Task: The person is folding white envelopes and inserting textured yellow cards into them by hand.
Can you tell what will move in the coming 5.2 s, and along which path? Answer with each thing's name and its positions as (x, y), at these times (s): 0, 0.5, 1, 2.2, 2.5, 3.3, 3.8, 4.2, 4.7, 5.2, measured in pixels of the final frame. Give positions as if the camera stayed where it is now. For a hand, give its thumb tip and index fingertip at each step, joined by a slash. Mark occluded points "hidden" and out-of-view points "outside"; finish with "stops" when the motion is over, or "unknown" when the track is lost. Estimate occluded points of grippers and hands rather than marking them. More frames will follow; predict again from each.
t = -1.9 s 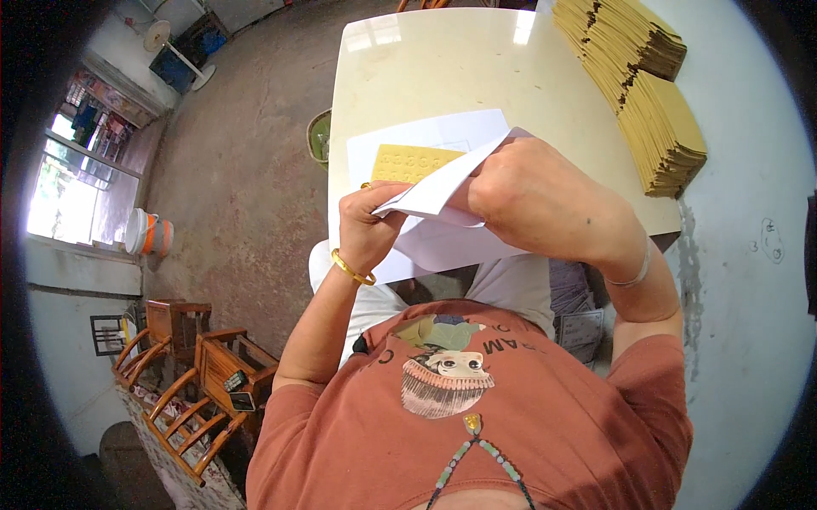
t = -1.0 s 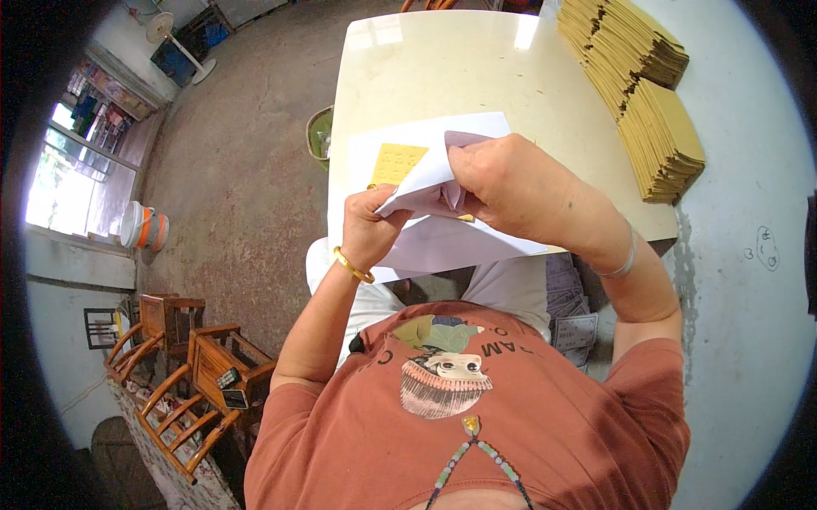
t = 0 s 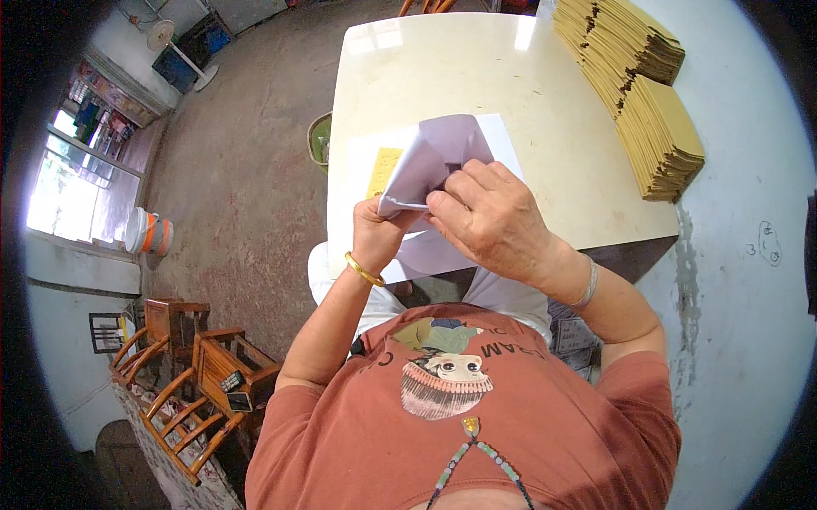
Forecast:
white printed paper envelope: (428, 166) (432, 174) (424, 174) (447, 194) (442, 210) (453, 234) (450, 234) (456, 224) (458, 250) (460, 253)
left hand: (420, 211)/(422, 199) (415, 211)/(417, 199) (417, 204)/(422, 196) (432, 216)/(436, 201) (433, 220)/(437, 204) (440, 236)/(445, 226) (440, 238)/(444, 230) (441, 229)/(447, 219) (449, 242)/(449, 241) (453, 241)/(452, 240)
right hand: (444, 216)/(443, 203) (435, 220)/(433, 204) (429, 221)/(423, 212) (478, 176)/(468, 142) (477, 217)/(464, 196) (468, 197)/(476, 193) (482, 213)/(476, 210) (484, 196)/(483, 181) (492, 234)/(493, 225) (498, 254)/(501, 251)

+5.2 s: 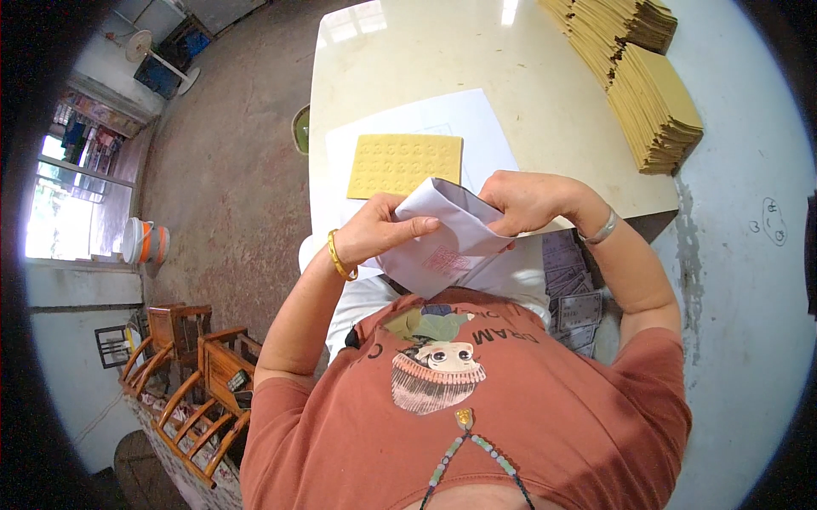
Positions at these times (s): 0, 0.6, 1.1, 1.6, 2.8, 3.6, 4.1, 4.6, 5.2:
white printed paper envelope: (444, 238) (435, 229) (443, 167) (428, 174) (426, 175) (527, 158) (611, 328) (585, 308) hidden
left hand: (435, 227)/(436, 225) (408, 173)/(417, 177) (396, 178)/(408, 158) (407, 235)/(413, 214) (444, 247)/(452, 208) (443, 235)/(440, 172) (426, 221)/(436, 175) (416, 231)/(426, 190) (394, 224)/(386, 208)
right hand: (485, 238)/(489, 234) (464, 206)/(458, 191) (491, 163)/(475, 145) (467, 190)/(452, 165) (452, 117)/(449, 109) (546, 179)/(544, 170) (616, 342)/(615, 341) (576, 321)/(572, 323) (458, 142)/(450, 128)

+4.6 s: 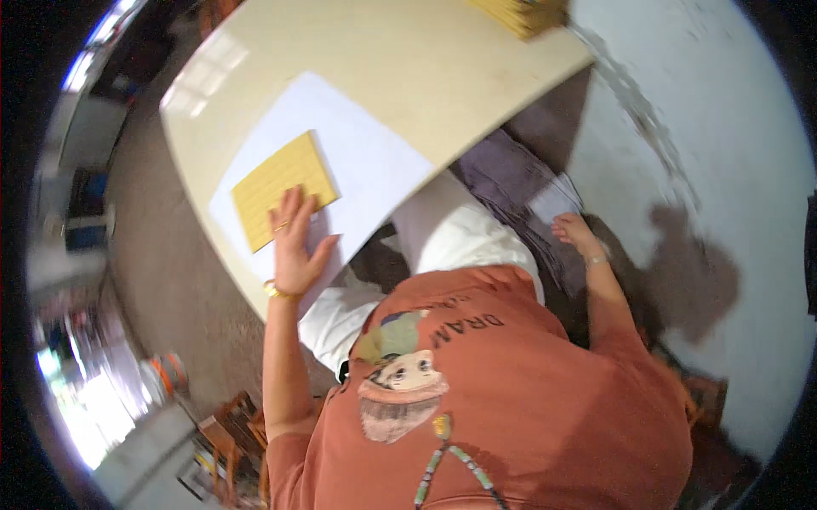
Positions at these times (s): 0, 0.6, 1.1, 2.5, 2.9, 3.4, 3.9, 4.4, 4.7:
textured yellow card bundle: (283, 187) (278, 194) (290, 191) (304, 181) (303, 180) (305, 170) stops
white paper envelope sheet: (334, 204) (334, 204) (334, 204) (334, 204) (334, 204) (334, 204) (334, 204) (322, 184) (318, 186)
left hand: (329, 239)/(313, 198) (305, 246)/(290, 237) (301, 231)/(279, 217) (329, 235)/(292, 211) (330, 235)/(293, 210) (340, 215)/(310, 178) stops
right hand: (554, 218)/(552, 222) (312, 134)/(300, 125) (356, 177)/(350, 168) (375, 193)/(369, 180) (376, 191)/(371, 180) (374, 185)/(366, 171) (381, 113)/(373, 107) (378, 118)/(376, 113) (353, 121)/(351, 116)

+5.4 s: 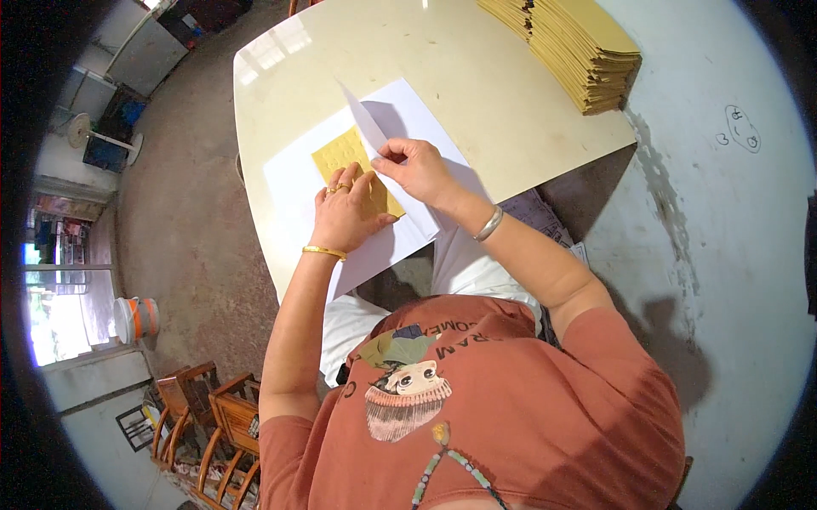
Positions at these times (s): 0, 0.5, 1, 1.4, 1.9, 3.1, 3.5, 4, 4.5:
textured yellow card bundle: (350, 163) (335, 168) (334, 169) (336, 169) (337, 169) (348, 185) (344, 188) hidden hidden
left hand: (388, 222)/(369, 174) (371, 215)/(347, 169) (371, 216)/(363, 179) (367, 214)/(364, 180) (370, 212)/(367, 179) (304, 194)/(300, 180) (320, 175)/(306, 150) (360, 178)/(338, 150) (380, 196)/(358, 165)
right hand: (373, 164)/(379, 162) (384, 214)/(377, 194) (417, 266)/(391, 247) (357, 127)/(351, 106) (400, 190)/(387, 161) (383, 143)/(385, 149) (375, 150)/(389, 148) stops

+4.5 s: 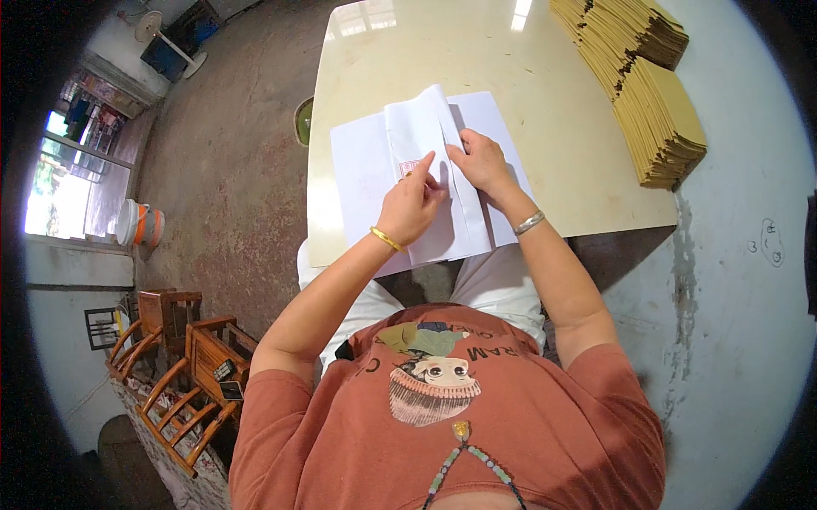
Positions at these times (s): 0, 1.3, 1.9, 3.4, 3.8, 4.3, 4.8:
white paper envelope sheet: (431, 175) (434, 170) (417, 178) (407, 178) (440, 180) (444, 149) (449, 190)
textured yellow card bundle: (670, 102) (670, 102) (670, 102) (458, 158) (416, 155) stops
left hand: (441, 195)/(430, 158) (396, 186)/(376, 155) (410, 181)/(406, 172) (399, 185)/(405, 167) (434, 202)/(432, 187) (434, 202)/(435, 188) (417, 191)/(411, 180)
right hand: (446, 149)/(460, 153) (442, 157)/(448, 146) (579, 94)/(583, 92) (460, 218)/(451, 192) (456, 175)/(455, 159) (544, 142)/(587, 86) (522, 208)/(539, 187)

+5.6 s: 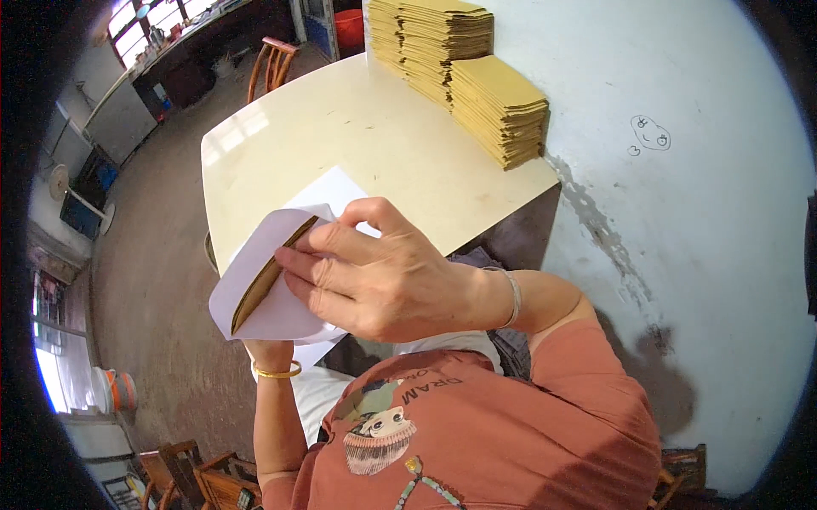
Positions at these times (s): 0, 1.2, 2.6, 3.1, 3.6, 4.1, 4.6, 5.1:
textured yellow card bundle: (266, 278) (298, 262) (318, 257) (311, 267) (295, 275) (304, 277) (304, 293) (304, 311)
white paper envelope sheet: (278, 291) (311, 285) (323, 295) (323, 302) (313, 313) (321, 311) (329, 310) (310, 357)
left hand: (271, 290)/(267, 266) (297, 293)/(287, 272) (305, 294)/(301, 274) (308, 293)/(304, 279) (303, 297)/(298, 284) (309, 298)/(302, 284) (323, 303)/(320, 289) (335, 307)/(331, 295)
right hand: (321, 286)/(333, 288) (341, 281)/(356, 287) (356, 296)/(338, 286) (349, 295)/(325, 282) (339, 303)/(311, 292) (349, 307)/(338, 293) (355, 302)/(347, 294) (364, 344)/(347, 338)

